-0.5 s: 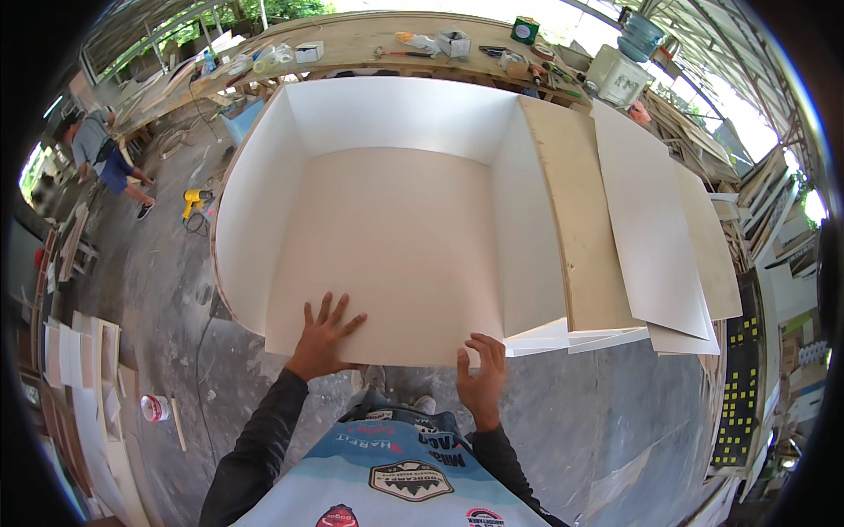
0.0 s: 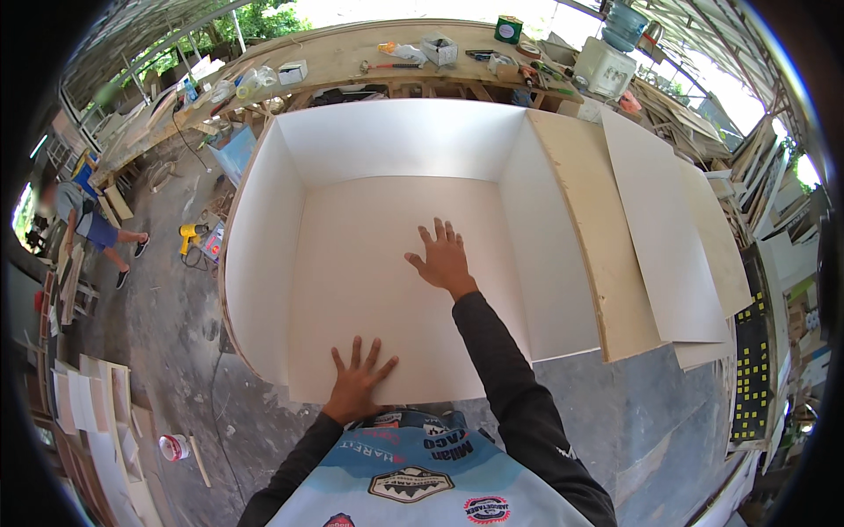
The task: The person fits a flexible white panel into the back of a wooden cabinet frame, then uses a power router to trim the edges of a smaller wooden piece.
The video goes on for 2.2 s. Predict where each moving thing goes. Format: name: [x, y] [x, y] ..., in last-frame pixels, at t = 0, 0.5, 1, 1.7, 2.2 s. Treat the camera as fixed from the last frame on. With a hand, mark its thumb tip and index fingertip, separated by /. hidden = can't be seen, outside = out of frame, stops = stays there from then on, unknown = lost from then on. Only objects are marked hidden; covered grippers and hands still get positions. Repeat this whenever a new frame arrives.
left hand: [392, 412]/[397, 360] [388, 347]/[375, 302] [376, 229]/[352, 204] [373, 222]/[347, 198] [371, 220]/[343, 198]
right hand: [407, 256]/[421, 227] [400, 251]/[413, 221] [412, 233]/[428, 207] [439, 212]/[462, 193] [450, 209]/[472, 192]

